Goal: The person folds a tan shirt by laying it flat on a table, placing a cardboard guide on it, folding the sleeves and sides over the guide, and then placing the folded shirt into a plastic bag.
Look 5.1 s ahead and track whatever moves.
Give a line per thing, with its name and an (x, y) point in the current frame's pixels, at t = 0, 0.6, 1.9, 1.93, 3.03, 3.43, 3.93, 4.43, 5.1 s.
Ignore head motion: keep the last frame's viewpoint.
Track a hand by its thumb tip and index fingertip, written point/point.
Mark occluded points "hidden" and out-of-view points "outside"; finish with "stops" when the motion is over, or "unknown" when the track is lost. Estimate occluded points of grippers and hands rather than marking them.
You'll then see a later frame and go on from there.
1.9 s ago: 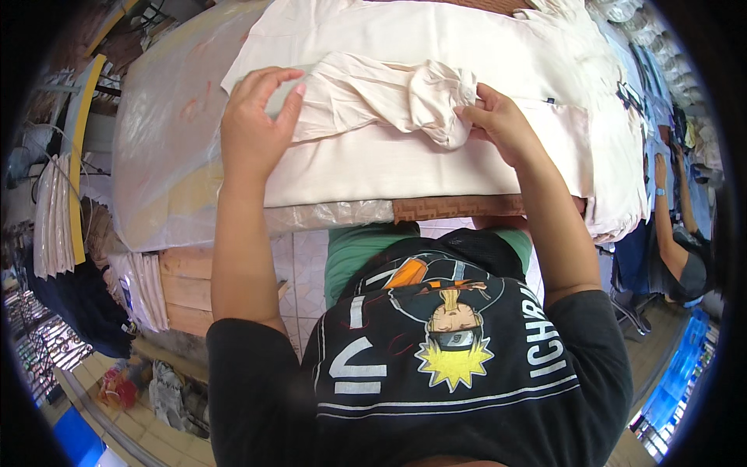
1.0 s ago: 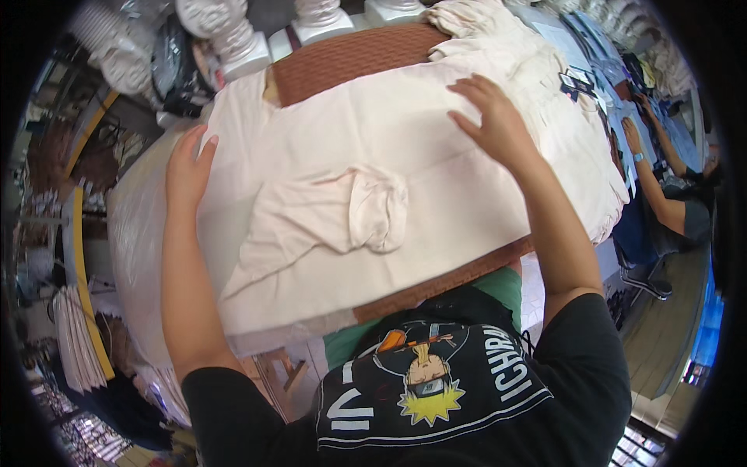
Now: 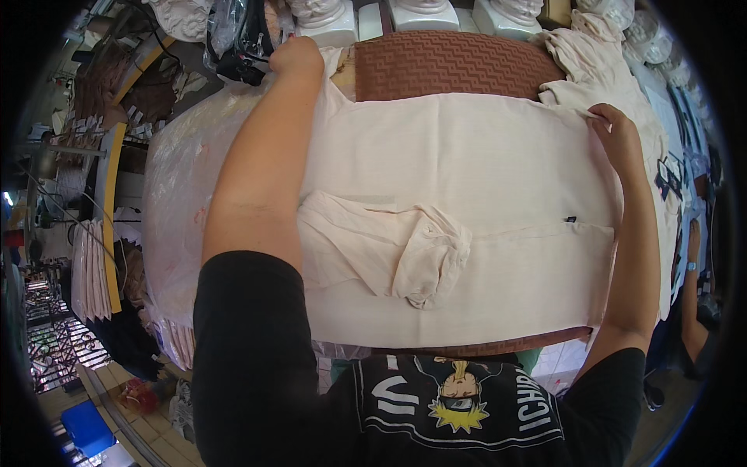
tan button-up shirt: (438, 210) (423, 196) (426, 196) (426, 196) (426, 196) (420, 207) (413, 186) (443, 177) (435, 166)
left hand: (304, 51)/(299, 50) (190, 50)/(211, 35) (178, 286)/(171, 261) (194, 270)/(187, 242) (217, 195)/(221, 175) (229, 195)/(231, 186) (219, 278)/(216, 272) (230, 377)/(218, 366) (311, 350)/(296, 328)
right hand: (594, 119)/(595, 110) (633, 157)/(632, 144) (629, 286)/(634, 267) (624, 274)/(631, 253) (378, 267)/(352, 239) unknown

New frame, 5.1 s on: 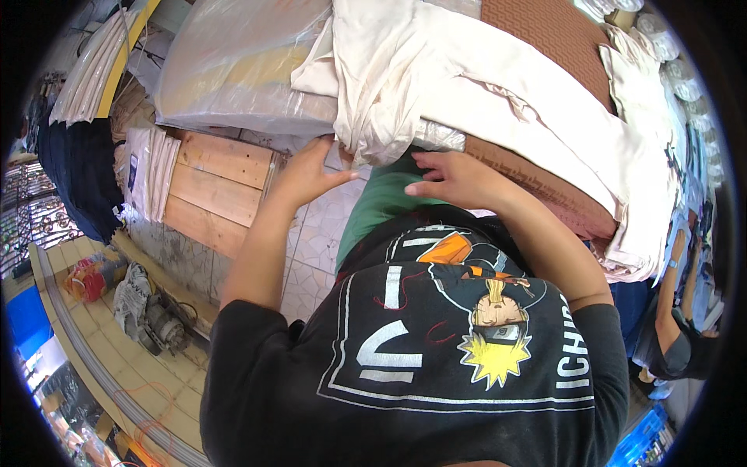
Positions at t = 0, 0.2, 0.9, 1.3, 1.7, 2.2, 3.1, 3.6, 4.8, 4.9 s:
tan button-up shirt: (473, 88) (471, 88) (476, 79) (482, 78) (483, 98) (488, 97) (475, 94) (466, 95) (483, 92) (484, 93)
left hand: (352, 169)/(337, 146) (355, 163)/(347, 149) (358, 97)/(358, 64) (409, 99)/(420, 84) (396, 60)/(397, 40) (404, 35)/(427, 32) outside outside (424, 31)/outside (428, 37)/outside
right hand: (410, 192)/(420, 160) (380, 186)/(378, 164) (488, 112)/(490, 90) (445, 120)/(445, 94) (493, 36)/(490, 21) (516, 31)/(495, 18) (483, 33)/(473, 24) (465, 27)/(446, 17) outside outside

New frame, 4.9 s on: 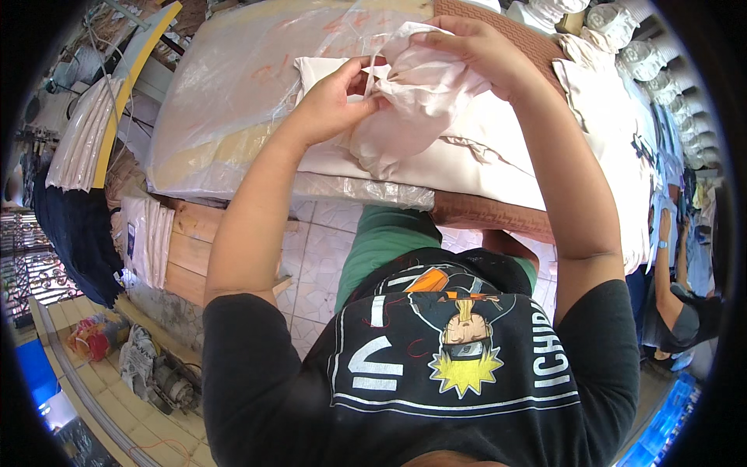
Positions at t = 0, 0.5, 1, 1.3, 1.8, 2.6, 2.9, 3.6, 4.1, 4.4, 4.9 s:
tan button-up shirt: (449, 140) (450, 138) (451, 139) (453, 138) (433, 130) (486, 139) (486, 139) (523, 145) (527, 150) (516, 147) (481, 138)
left hand: (390, 106)/(381, 63) (364, 104)/(366, 85) (379, 106)/(379, 86) (390, 141)/(388, 127) (386, 97)/(373, 71) (370, 68)/(349, 37) (504, 138)/(499, 99) (567, 182)/(572, 153) unknown
right hand: (419, 38)/(411, 39) (488, 45)/(472, 35) (502, 109)/(491, 111) (497, 107)/(489, 104) (460, 122)/(456, 86) (543, 124)/(555, 89) (623, 185)/(627, 183) (603, 164)/(604, 172) (592, 204)/(592, 207) (588, 195)/(592, 192) (595, 184)/(600, 173)

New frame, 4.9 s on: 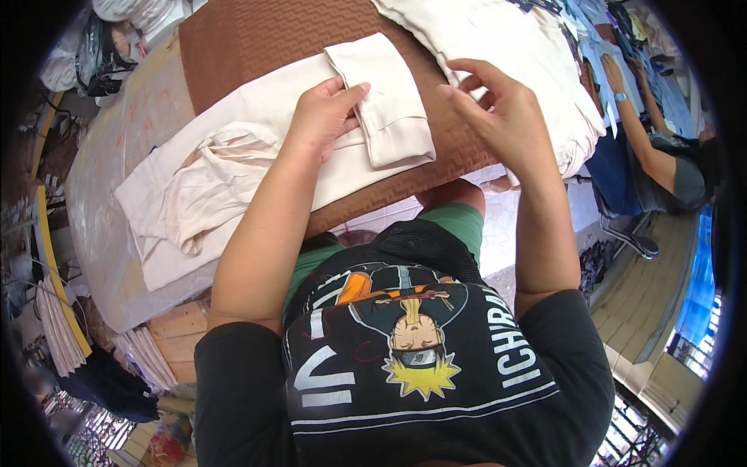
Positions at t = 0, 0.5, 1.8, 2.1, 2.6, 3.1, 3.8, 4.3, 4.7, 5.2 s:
tan button-up shirt: (274, 140) (269, 145) (263, 150) (268, 152) (265, 148) (268, 145) (273, 148) (257, 147) (253, 150) (285, 147)
left hand: (366, 81)/(359, 80) (353, 101)/(332, 86) (351, 105)/(330, 87) (366, 106)/(341, 88) (340, 78)/(314, 56) (347, 76)/(337, 40) (361, 86)/(336, 63) (336, 66)/(314, 48) (327, 65)/(299, 40) (401, 120)/(379, 80)
right hand: (441, 96)/(448, 72) (429, 154)/(430, 135) (443, 156)/(449, 148) (431, 150)/(438, 142) (421, 157)/(429, 148) (421, 162)/(428, 156) (433, 132)/(435, 123) (381, 169)/(387, 162) (376, 173)/(380, 167) (422, 141)/(437, 141)

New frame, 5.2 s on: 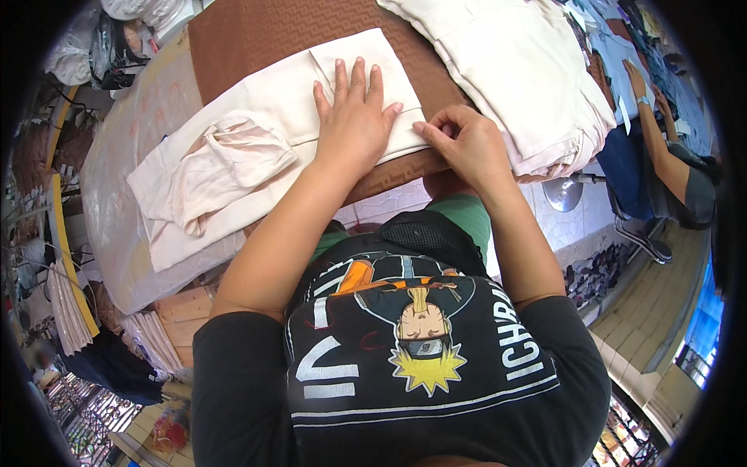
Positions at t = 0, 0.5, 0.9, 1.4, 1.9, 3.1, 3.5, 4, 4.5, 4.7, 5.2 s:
tan button-up shirt: (286, 134) (285, 137) (264, 145) (278, 153) (168, 185) (197, 182) (191, 184) (190, 183) (202, 177) (201, 178) (205, 182)
left hand: (400, 107)/(378, 68) (409, 133)/(386, 82) (386, 120)/(373, 82) (409, 143)/(419, 109) (171, 202)/(176, 178) (179, 159)/(165, 148) (170, 217)/(170, 222) (162, 220)/(157, 220) (205, 149)/(185, 132) (203, 154)/(181, 135) (195, 159)/(175, 133)
right hand: (421, 128)/(438, 128) (424, 111)/(429, 117) (392, 57)/(358, 48) (450, 65)/(431, 55) (180, 57)/(182, 54) (180, 121)/(187, 115) (176, 121)/(181, 114) (179, 118)/(184, 111) (181, 110)/(181, 106) (186, 76)/(185, 71) (216, 159)/(202, 119)

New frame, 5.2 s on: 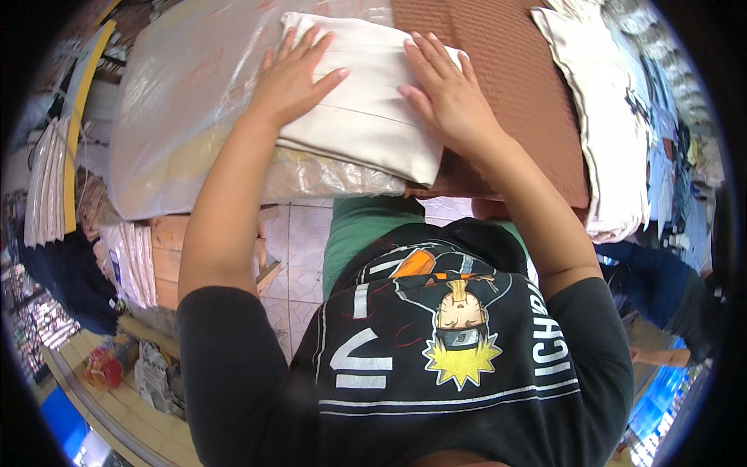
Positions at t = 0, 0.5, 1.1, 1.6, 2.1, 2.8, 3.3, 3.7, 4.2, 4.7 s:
tan button-up shirt: (368, 103) (355, 91) (351, 93) (358, 90) (363, 90) (558, 164) (488, 137) (486, 136) (498, 137) (498, 137)
white hang tag: hidden hidden hidden hidden hidden (409, 100) (431, 88) (431, 88) (435, 85) (493, 62)
left hand: (341, 73)/(328, 35) (241, 103)/(236, 103) (259, 124)/(243, 128) (260, 109)/(244, 97) (266, 92)/(277, 65) (454, 15)/outside (456, 4)/(434, 13) (446, 30)/(435, 32) (446, 82)/(408, 59) (487, 87)/(485, 59)
right hand: (403, 89)/(411, 44) (284, 137)/(284, 83) (271, 149)/(273, 96) (276, 126)/(276, 95) (287, 124)/(287, 116) (607, 100)/(576, 70) (544, 93)/(528, 84) (540, 90)/(529, 80) (560, 103)/(561, 93) (585, 142)/(586, 126)

